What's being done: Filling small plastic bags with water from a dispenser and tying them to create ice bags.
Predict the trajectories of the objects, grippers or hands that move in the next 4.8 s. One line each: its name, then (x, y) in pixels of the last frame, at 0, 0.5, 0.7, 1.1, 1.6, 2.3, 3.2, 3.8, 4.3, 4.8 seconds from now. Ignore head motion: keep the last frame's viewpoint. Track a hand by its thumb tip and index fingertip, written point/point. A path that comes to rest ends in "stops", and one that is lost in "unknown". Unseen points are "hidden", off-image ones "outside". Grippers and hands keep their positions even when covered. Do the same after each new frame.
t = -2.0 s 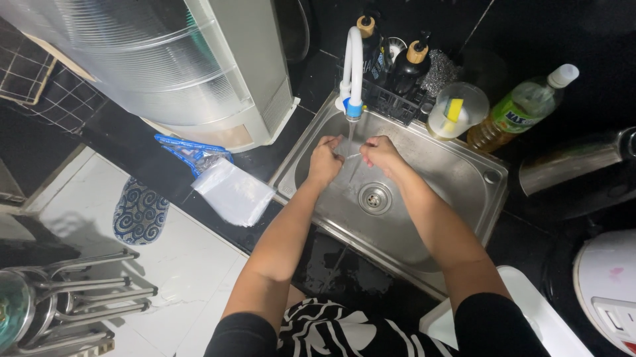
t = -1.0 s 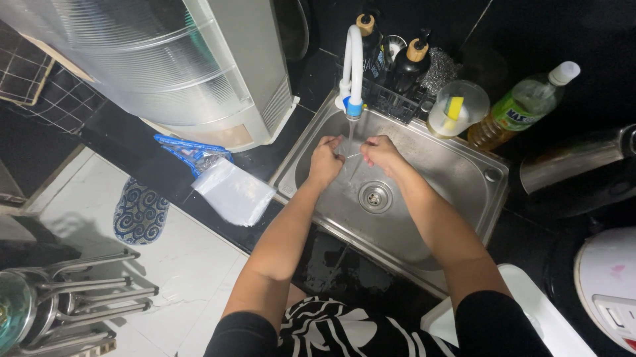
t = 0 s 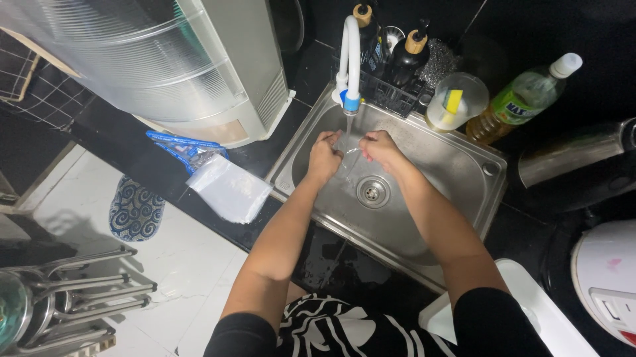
right hand: (361, 145)/(358, 149) (361, 145)/(359, 149) (362, 145)/(360, 150) (362, 146)/(360, 149) (361, 146)/(360, 150) (360, 146)/(359, 150) (361, 146)/(360, 151) (362, 146)/(361, 152) (362, 114)/(367, 114) (361, 91)/(351, 88)

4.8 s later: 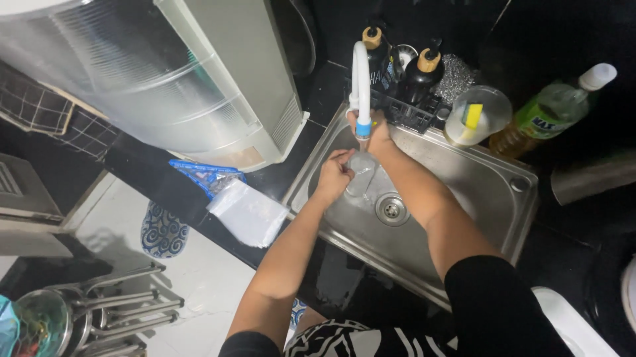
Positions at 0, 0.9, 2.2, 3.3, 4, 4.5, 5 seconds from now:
clear plastic bag: (361, 176) (360, 177) (361, 201) (376, 222) (393, 229) (407, 223) (404, 217)
left hand: (350, 173)/(353, 151) (349, 176)/(353, 153) (351, 184)/(353, 172) (415, 199)/(426, 191) (426, 193)/(410, 212) (450, 163)/(428, 184) (455, 192)/(470, 168)
right hand: (374, 108)/(364, 106) (363, 113)/(361, 110) (376, 190)/(378, 194) (399, 201)/(401, 208) (370, 236)/(405, 226) (367, 236)/(402, 219) (372, 230)/(425, 232)

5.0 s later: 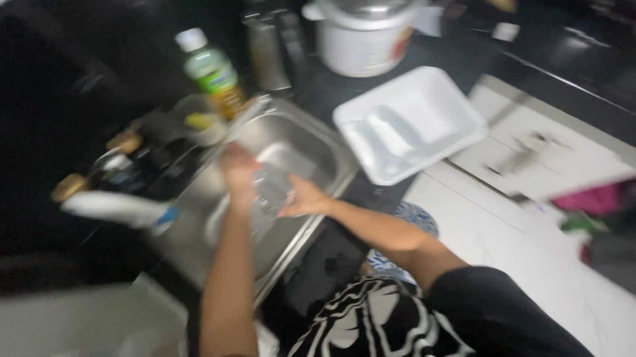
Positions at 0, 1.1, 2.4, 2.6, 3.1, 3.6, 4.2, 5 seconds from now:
clear plastic bag: (270, 190) (266, 168) (264, 160) (275, 162) (265, 158) (274, 162) (280, 195) (327, 232)
left hand: (258, 148)/(240, 132) (172, 145)/(197, 155) (177, 116)/(187, 126) (190, 98)/(214, 123) (200, 107)/(218, 120) (190, 110)/(225, 128) (233, 128)/(254, 149) (307, 173)/(329, 175)
right hand: (275, 218)/(286, 177) (290, 188)/(299, 153) (294, 182)/(299, 145) (313, 141)/(281, 166) (290, 184)/(293, 147) (302, 146)/(285, 178) (316, 220)/(297, 170) (316, 208)/(323, 199)

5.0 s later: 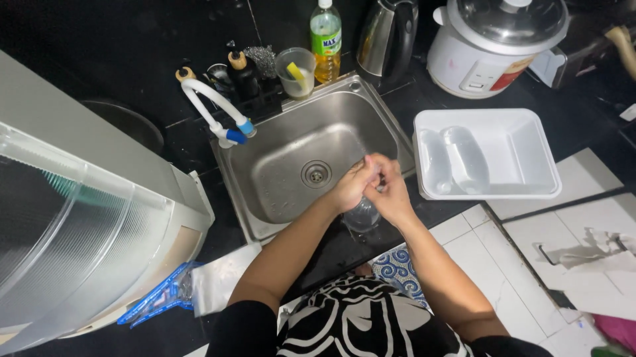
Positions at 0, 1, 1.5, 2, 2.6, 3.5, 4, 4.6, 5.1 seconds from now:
clear plastic bag: (361, 212) (364, 224) (363, 190) (442, 187) (339, 147) (372, 163) (496, 172) (366, 199) (349, 213)
left hand: (369, 151)/(388, 163) (369, 193)/(375, 193) (380, 167)/(376, 171) (447, 132)/(420, 136) (346, 105)/(351, 115) (382, 137)/(364, 145) (412, 190)/(396, 155) (327, 200)/(316, 202) (337, 186)/(339, 195)
right hand: (361, 186)/(371, 182) (368, 177)/(361, 186) (399, 183)/(393, 178) (334, 168)/(330, 170) (384, 163)/(378, 170) (357, 165)/(358, 169) (369, 164)/(363, 161) (349, 163)/(354, 169) (360, 178)/(358, 186)

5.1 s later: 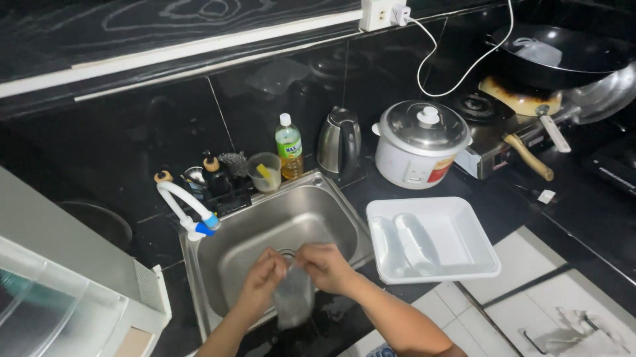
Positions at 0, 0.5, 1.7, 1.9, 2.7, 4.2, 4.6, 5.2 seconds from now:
clear plastic bag: (293, 296) (311, 302) (316, 307) (310, 304) (317, 293) (326, 302) (325, 301) (315, 304)
left hand: (280, 269)/(285, 278) (308, 262)/(307, 259) (315, 284)/(314, 285) (307, 276)/(309, 277) (306, 272)/(306, 269) unknown
right hand: (304, 261)/(301, 268) (319, 283)/(307, 273) (319, 281)/(316, 283) (311, 278)/(309, 274) (318, 273)/(314, 267) (317, 275)/(316, 271) (316, 275)/(305, 263) (316, 279)/(308, 273)

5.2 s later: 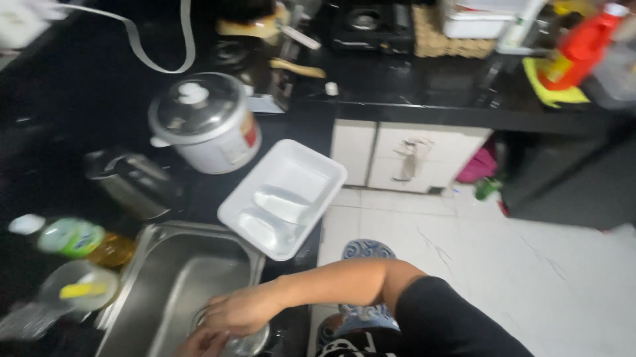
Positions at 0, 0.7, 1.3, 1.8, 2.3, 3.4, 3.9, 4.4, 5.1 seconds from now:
left hand: (227, 332)/(226, 336) (225, 327)/(227, 322) (234, 317)/(227, 308) (227, 317)/(225, 308) (226, 317)/(223, 310) (219, 315)/(221, 317) (223, 318)/(222, 321) (224, 316)/(225, 316) (228, 317)/(226, 317)
right hand: (219, 333)/(208, 335) (223, 323)/(216, 324) (226, 328)/(220, 324) (225, 315)/(224, 309) (226, 315)/(224, 310) (221, 317)/(225, 316) (224, 318)/(224, 318) (231, 321)/(233, 318) (229, 314)/(218, 316)

